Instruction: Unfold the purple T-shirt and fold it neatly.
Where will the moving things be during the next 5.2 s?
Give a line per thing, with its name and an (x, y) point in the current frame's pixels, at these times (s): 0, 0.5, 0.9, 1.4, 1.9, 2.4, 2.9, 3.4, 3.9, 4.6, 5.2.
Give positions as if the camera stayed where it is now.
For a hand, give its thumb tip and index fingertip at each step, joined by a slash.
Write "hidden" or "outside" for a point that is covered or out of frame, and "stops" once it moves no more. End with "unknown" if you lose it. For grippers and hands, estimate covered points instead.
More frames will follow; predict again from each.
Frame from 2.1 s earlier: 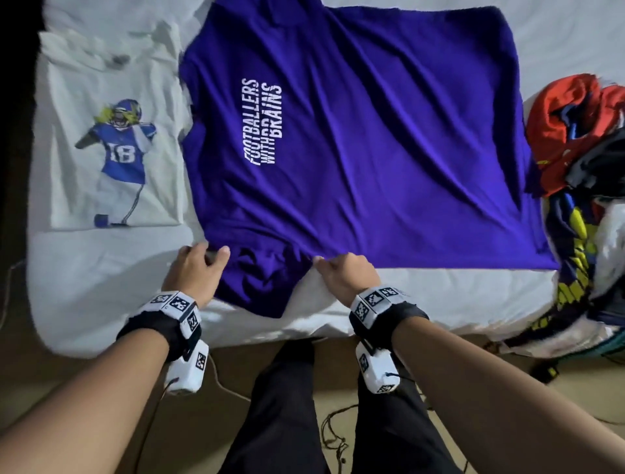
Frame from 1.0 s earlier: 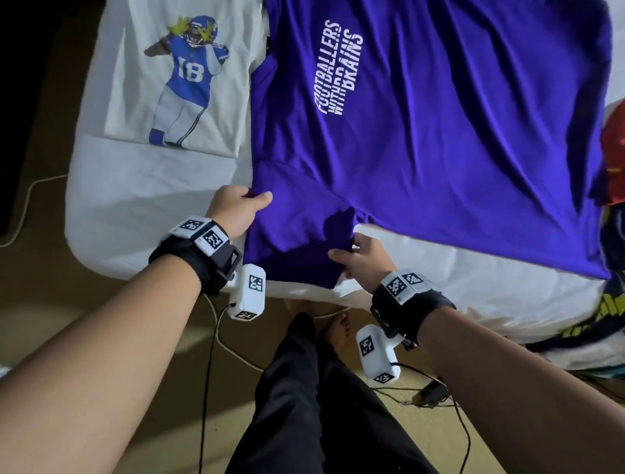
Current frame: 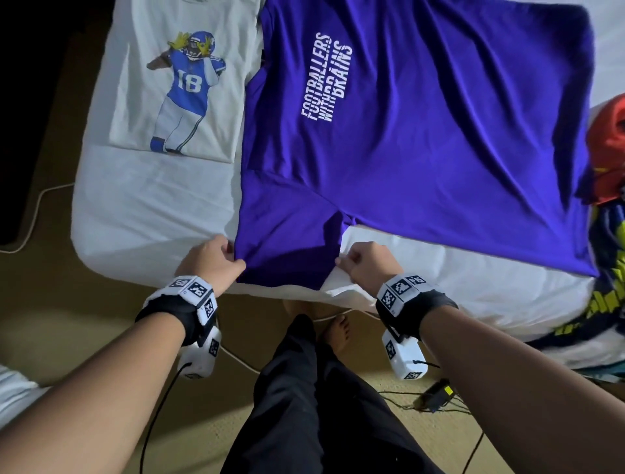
purple T-shirt: (405, 122) (415, 128) (413, 124) (416, 119) (438, 116) (412, 126) (413, 114) (421, 110) (418, 119) (416, 121) (412, 120)
left hand: (240, 260)/(230, 256) (337, 245)/(325, 223) (337, 226)/(319, 215) (360, 242)/(360, 220) (428, 180)/(405, 182) (476, 84)/(463, 75) (483, 88)/(459, 71) (489, 95)/(462, 65) (490, 100)/(465, 66) (400, 240)/(381, 214) (350, 223)/(348, 210)
right hand: (338, 259)/(350, 269) (435, 252)/(431, 247) (429, 241)/(424, 232) (493, 252)/(488, 248) (575, 182)/(573, 192) (603, 57)/(598, 53) (575, 49)/(583, 46) (619, 26)/outside (607, 61)/(615, 48) (531, 271)/(525, 248) (542, 256)/(526, 234)

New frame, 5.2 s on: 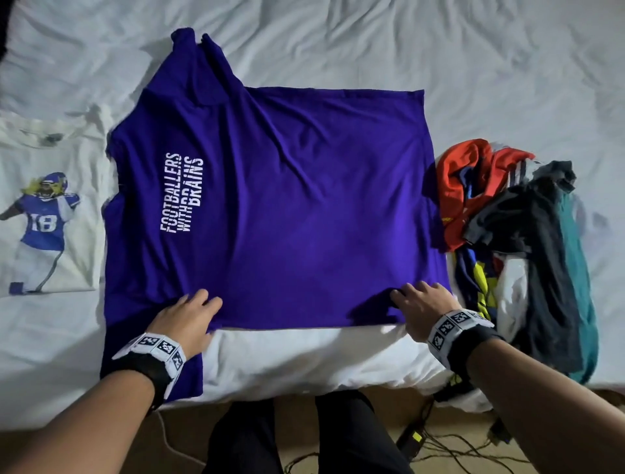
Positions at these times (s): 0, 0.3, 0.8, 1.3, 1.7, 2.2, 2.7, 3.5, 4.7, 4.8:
purple T-shirt: (269, 210) (270, 200) (269, 174) (263, 169) (266, 167) (264, 166) (271, 199) (273, 237) (253, 233) (255, 230)
left hand: (217, 328)/(214, 314) (195, 309)/(197, 296) (196, 191)/(208, 194) (206, 159)/(205, 158) (283, 216)/(268, 186) (227, 243)/(233, 216) (194, 271)/(208, 264) (121, 330)/(114, 304) (106, 296)/(106, 287) (110, 300)/(110, 298)
right hand: (408, 317)/(394, 295) (412, 283)/(408, 272) (419, 189)/(413, 188) (413, 167)/(409, 161) (356, 208)/(361, 186) (389, 238)/(385, 217) (409, 271)/(401, 262) (216, 313)/(210, 299) (203, 222)/(196, 200) (187, 257)/(178, 224)

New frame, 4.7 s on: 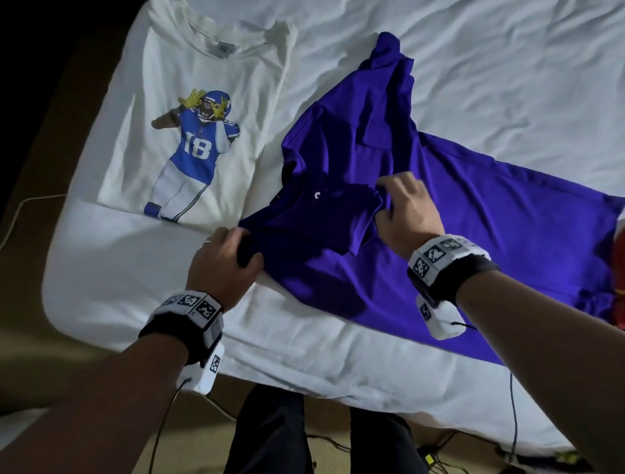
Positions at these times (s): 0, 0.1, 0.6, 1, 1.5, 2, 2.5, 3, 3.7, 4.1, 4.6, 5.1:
purple T-shirt: (415, 235) (417, 232) (399, 247) (400, 243) (404, 248) (396, 248) (382, 245) (373, 245) (404, 241) (400, 236) (373, 252) (376, 255)
left hand: (260, 256)/(248, 241) (261, 261)/(245, 253) (245, 278)/(227, 281) (221, 280)/(207, 284) (206, 292)/(203, 297) (222, 267)/(214, 275) (224, 275)/(201, 275) (205, 297)/(198, 293) (262, 311)/(237, 264) (261, 306)/(240, 260) (251, 304)/(240, 263) (245, 293)/(232, 256)
right hand: (384, 210)/(379, 181) (351, 242)/(347, 200) (343, 117)/(339, 101) (326, 336)/(326, 313) (327, 323)/(326, 315) (357, 199)/(357, 181) (293, 162)/(278, 158) (282, 158)/(274, 150) (336, 316)/(340, 269) (327, 241)/(330, 234) (286, 175)/(271, 161) (297, 169)/(293, 166)

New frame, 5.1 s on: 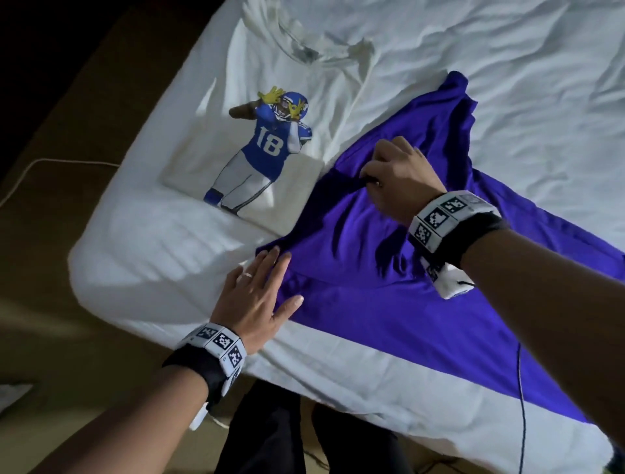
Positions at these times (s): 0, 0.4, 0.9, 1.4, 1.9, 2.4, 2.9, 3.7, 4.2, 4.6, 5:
purple T-shirt: (439, 279) (460, 278) (461, 284) (465, 290) (459, 276) (477, 279) (480, 282) (508, 299) (459, 305) (468, 312) (452, 304)
left hand: (299, 296)/(284, 256) (278, 300)/(293, 269) (274, 291)/(281, 293) (301, 317)/(277, 310) (331, 322)/(327, 276) (450, 218)/(438, 211) (473, 194)/(484, 177) (480, 201)/(471, 195) (433, 303)/(419, 299) (481, 275)/(455, 270) (464, 251)/(454, 245)
right hand: (373, 183)/(367, 179) (430, 323)/(426, 316) (421, 353)/(421, 350) (413, 350)/(420, 358) (426, 350)/(442, 310) (559, 292)/(556, 287) (598, 271)/(587, 262) outside (605, 387)/(606, 378) (624, 357)/(618, 357) (597, 321)/(592, 315)

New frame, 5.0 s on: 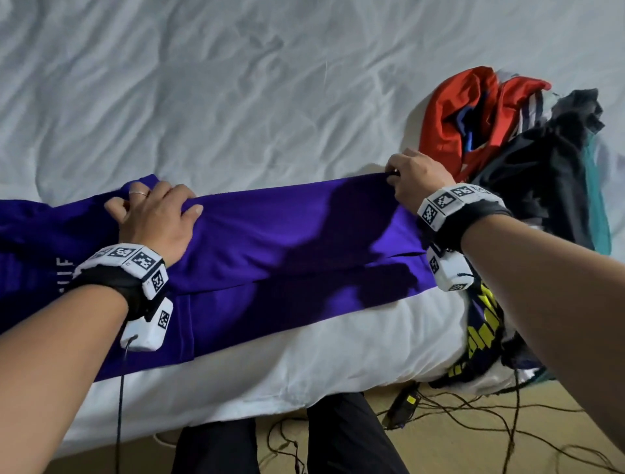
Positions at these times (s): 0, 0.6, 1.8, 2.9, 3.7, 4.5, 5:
purple T-shirt: (205, 269) (203, 264) (176, 279) (148, 296) (148, 304) (170, 289) (163, 290)
left hand: (195, 204)/(188, 202) (267, 262)/(247, 213) (47, 339)/(39, 307) (18, 368)/(5, 382) (6, 393)/(3, 390) (50, 328)/(29, 291) outside
right hand: (391, 178)/(389, 174) (338, 232)/(341, 197) (117, 207)/(133, 184) (104, 349)/(115, 353) (126, 360)/(116, 360) (123, 367)/(131, 365) (121, 243)/(125, 241)

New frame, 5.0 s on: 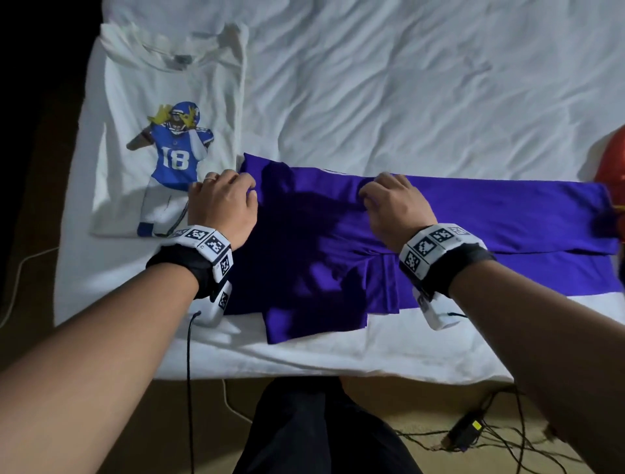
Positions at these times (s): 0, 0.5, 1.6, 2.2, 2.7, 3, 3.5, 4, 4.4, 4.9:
purple T-shirt: (405, 244) (401, 237) (402, 236) (405, 233) (404, 228) (405, 237) (395, 241) (429, 240) (468, 238) (381, 233)
left hand: (248, 191)/(248, 189) (249, 156)/(248, 159) (253, 223)/(256, 195) (264, 164)/(253, 175) (277, 157)/(271, 144) (307, 212)/(298, 174) (485, 289)/(478, 266) (573, 304)/(575, 280) (619, 279)/(607, 279) (437, 280)/(431, 290)
right hand: (370, 200)/(364, 199) (392, 177)/(385, 178) (282, 295)/(286, 288) (386, 178)/(379, 189) (387, 165)/(397, 152) (354, 242)/(362, 200) (544, 213)/(536, 191) (587, 205)/(573, 181) (608, 185)/(605, 180) (435, 159)/(425, 157)

